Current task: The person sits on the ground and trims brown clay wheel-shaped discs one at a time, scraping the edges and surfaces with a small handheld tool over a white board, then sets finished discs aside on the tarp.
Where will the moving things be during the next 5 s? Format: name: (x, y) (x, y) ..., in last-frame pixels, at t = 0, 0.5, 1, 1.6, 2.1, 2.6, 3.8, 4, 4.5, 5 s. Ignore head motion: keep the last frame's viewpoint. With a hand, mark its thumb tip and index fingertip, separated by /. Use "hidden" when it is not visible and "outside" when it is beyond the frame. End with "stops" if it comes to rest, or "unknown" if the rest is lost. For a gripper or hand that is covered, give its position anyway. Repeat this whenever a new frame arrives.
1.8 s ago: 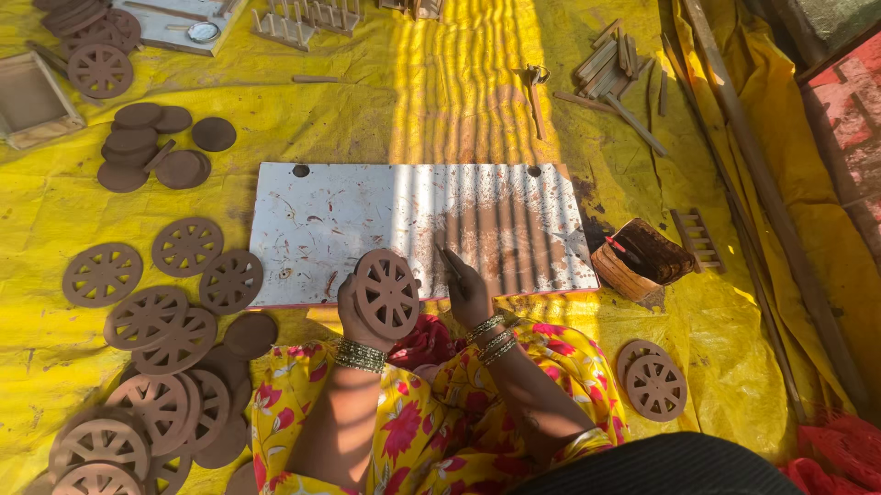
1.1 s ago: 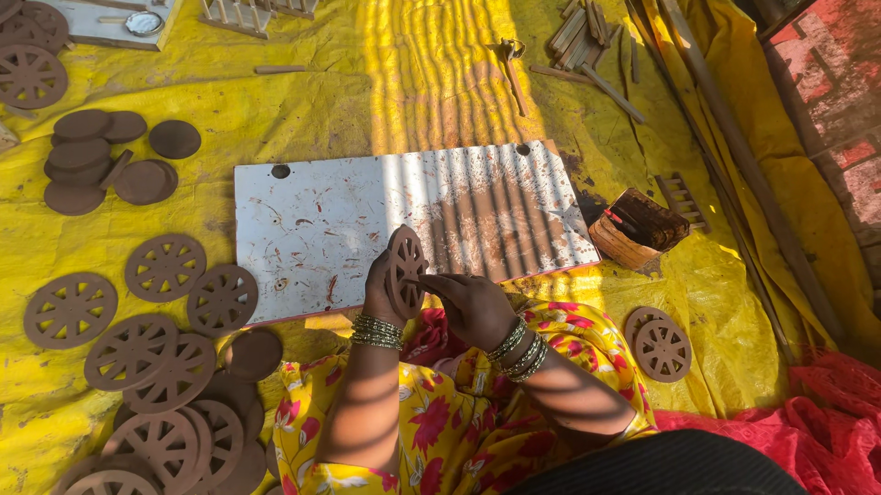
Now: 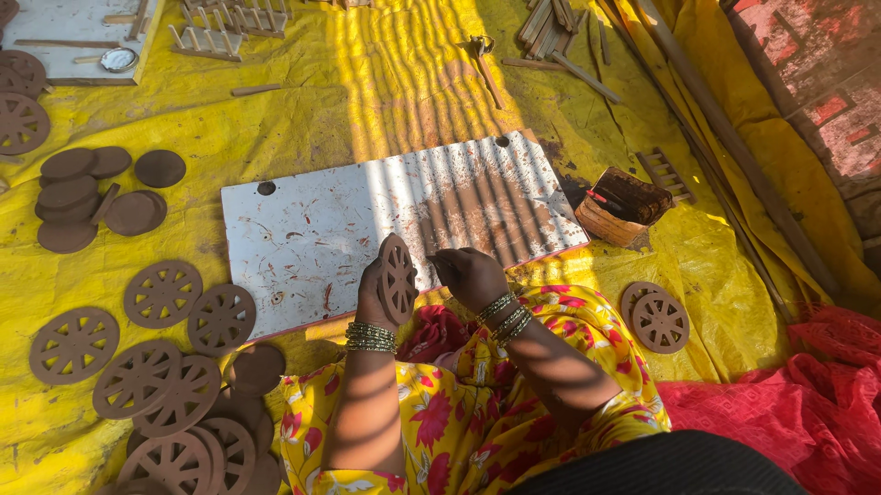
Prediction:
brown spoked clay wheel: (396, 278) (408, 287) (374, 277) (369, 277) (548, 296) (687, 321) (656, 307) stops
brown spoked clay wheel: outside outside outside outside outside outside outside outside outside (286, 423)
small dark sandpaper piece: (434, 260) (434, 292) (406, 337) (407, 337) (552, 308) (681, 326) (376, 293) outside outside outside
left hand: (379, 260)/(397, 247) (411, 264)/(409, 244) (337, 269)/(364, 244) (327, 268)/(346, 248) (479, 316)/(466, 284) (546, 336)/(557, 329) outside outside outside unknown
right hand: (430, 266)/(427, 256) (430, 293)/(429, 288) (421, 342)/(389, 324) (438, 355)/(398, 328) (578, 314)/(564, 298) (700, 323)/(695, 316) (396, 288)/(391, 280) (235, 494)/(224, 485) outside outside

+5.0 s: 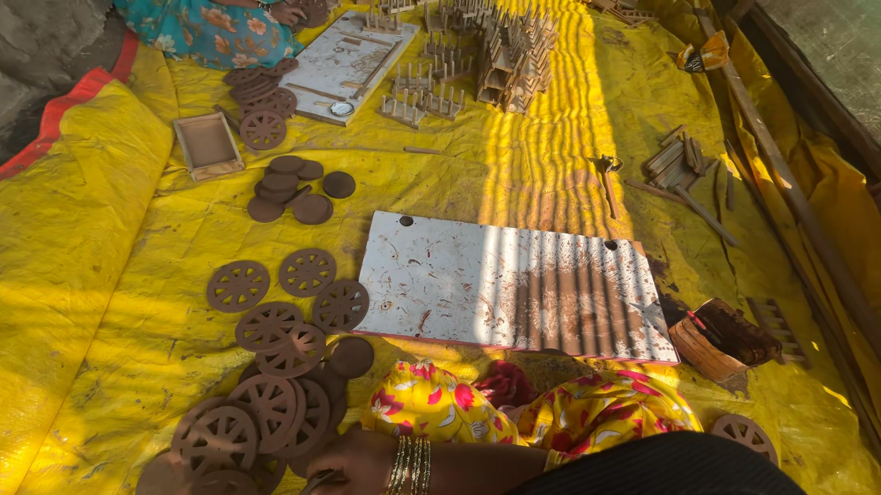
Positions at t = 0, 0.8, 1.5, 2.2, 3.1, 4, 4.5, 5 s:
brown spoked clay wheel: (346, 416) (523, 328) (504, 325) (517, 328) (506, 331) (509, 326) (483, 330) (489, 308)
small dark sandpaper piece: (319, 481) (553, 314) (516, 317) (520, 314) (514, 314) (515, 308) hidden hidden
right hand: (323, 491)/(320, 478) (554, 325)/(554, 296) (514, 310)/(508, 295) (515, 310)/(505, 308) (508, 312)/(505, 303) (510, 298)/(499, 297) (495, 320)/(495, 291) (482, 321)/(485, 296)

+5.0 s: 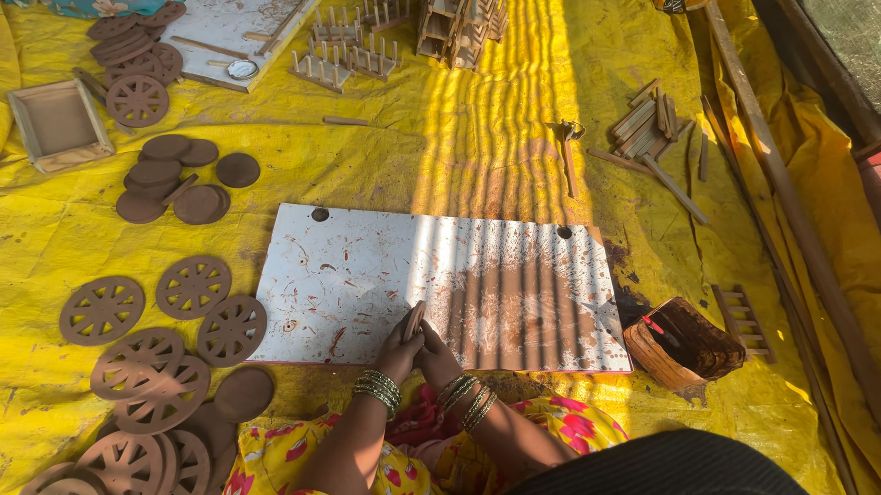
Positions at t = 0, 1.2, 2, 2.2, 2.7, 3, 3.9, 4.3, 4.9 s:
brown spoked clay wheel: (413, 323) (421, 335) (428, 336) (428, 335) (429, 330) (420, 338) (426, 328) (416, 334) (413, 332)
small dark sandpaper piece: hidden hidden (440, 330) (442, 320) (441, 314) (442, 313) (443, 312) (422, 332) (423, 326)
left hand: (423, 335)/(420, 305) (418, 346)/(425, 320) (422, 354)/(430, 328) (423, 355)/(423, 327) (427, 345)/(430, 325) (424, 342)/(425, 332) stops
right hand: (404, 340)/(412, 306) (429, 340)/(413, 310) (423, 336)/(418, 315) (441, 322)/(432, 307) (439, 328)/(426, 294) (432, 328)/(414, 310) (428, 320)/(424, 297) (420, 329)/(408, 308) (418, 343)/(413, 302)

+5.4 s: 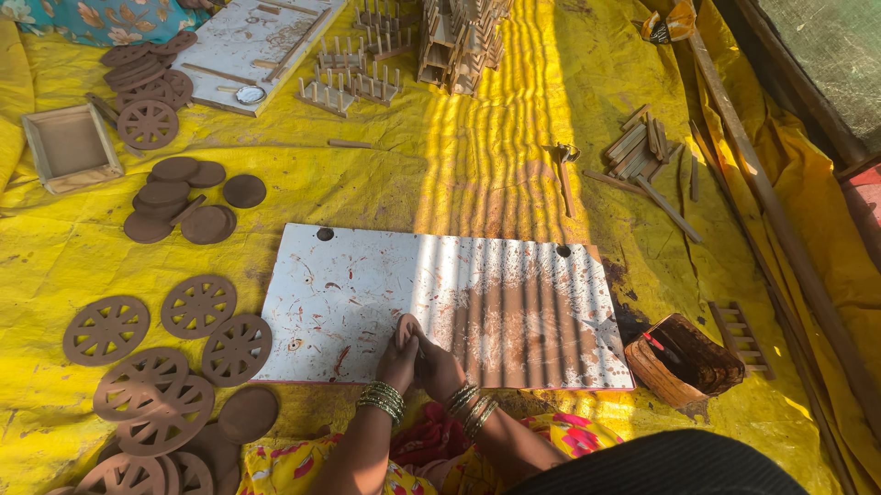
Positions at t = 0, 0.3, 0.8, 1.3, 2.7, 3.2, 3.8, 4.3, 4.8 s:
brown spoked clay wheel: (406, 337) (414, 354) (408, 349) (410, 348) (407, 346) (405, 371) (407, 367) (411, 374) (410, 356)
small dark sandpaper piece: (427, 344) (426, 345) (408, 381) (408, 378) (442, 340) (419, 364) (413, 370) (413, 353) (413, 336)
left hand: (412, 337)/(406, 325) (399, 325)/(403, 314) (392, 324)/(401, 316) (395, 327)/(406, 318) (408, 340)/(405, 333) (394, 337)/(396, 328) (394, 333)/(405, 330) (407, 338)/(413, 329) (419, 360)/(421, 343)
right hand: (420, 361)/(415, 327) (430, 355)/(415, 340) (412, 379)/(398, 364) (415, 369)/(398, 356) (447, 346)/(432, 333) (417, 380)/(403, 365) (413, 384)/(404, 357) (418, 372)/(415, 341) (426, 356)/(418, 322)

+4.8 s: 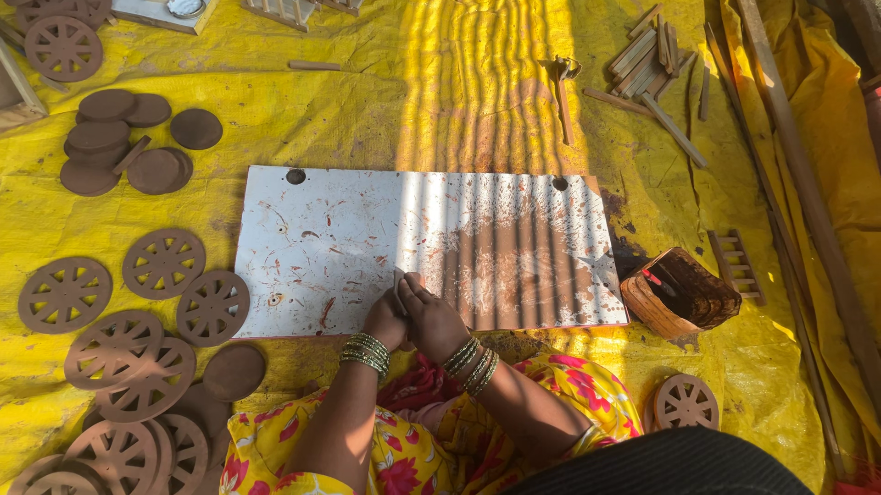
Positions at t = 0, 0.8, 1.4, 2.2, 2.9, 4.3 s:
brown spoked clay wheel: (399, 302) (406, 318) (397, 325) (397, 305) (399, 299) (392, 296)
left hand: (409, 307)/(410, 289) (402, 308)/(409, 291) (390, 313)/(399, 288) (388, 302)/(396, 268) (387, 275)/(385, 264) (377, 275)/(381, 265)
right hand: (415, 305)/(405, 270) (408, 312)/(400, 278) (399, 324)/(399, 276) (411, 302)/(406, 269) (407, 330)/(394, 285) (404, 343)/(395, 303)

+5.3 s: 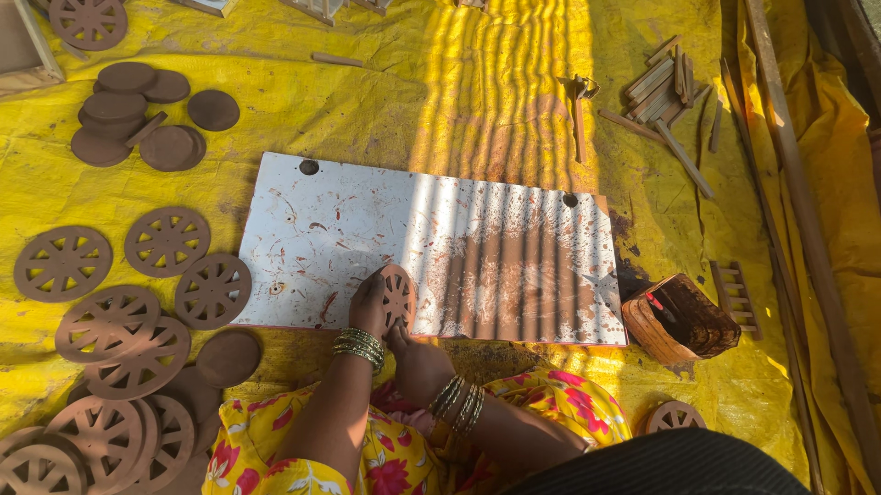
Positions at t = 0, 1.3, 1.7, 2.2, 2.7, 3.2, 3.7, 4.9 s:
brown spoked clay wheel: (394, 300) (444, 295) (597, 447) (691, 460) (679, 454) stops
brown spoked clay wheel: (96, 439) (96, 439) (96, 439) (96, 439) (96, 439) (96, 439) (96, 439) (103, 416)
small dark sandpaper piece: hidden (477, 331) (600, 461) (693, 479) (671, 464) (614, 370) outside outside
left hand: (379, 274)/(385, 271) (425, 304)/(434, 289) (569, 450)/(585, 441) (564, 459)/(577, 448) (492, 451)/(505, 416) outside outside (94, 438)/(108, 407)
right hand: (403, 367)/(399, 319) (497, 335)/(493, 337) (633, 468)/(619, 447) (693, 479)/(684, 475) (677, 466)/(692, 462) (625, 393)/(622, 392) outside/(206, 492) outside

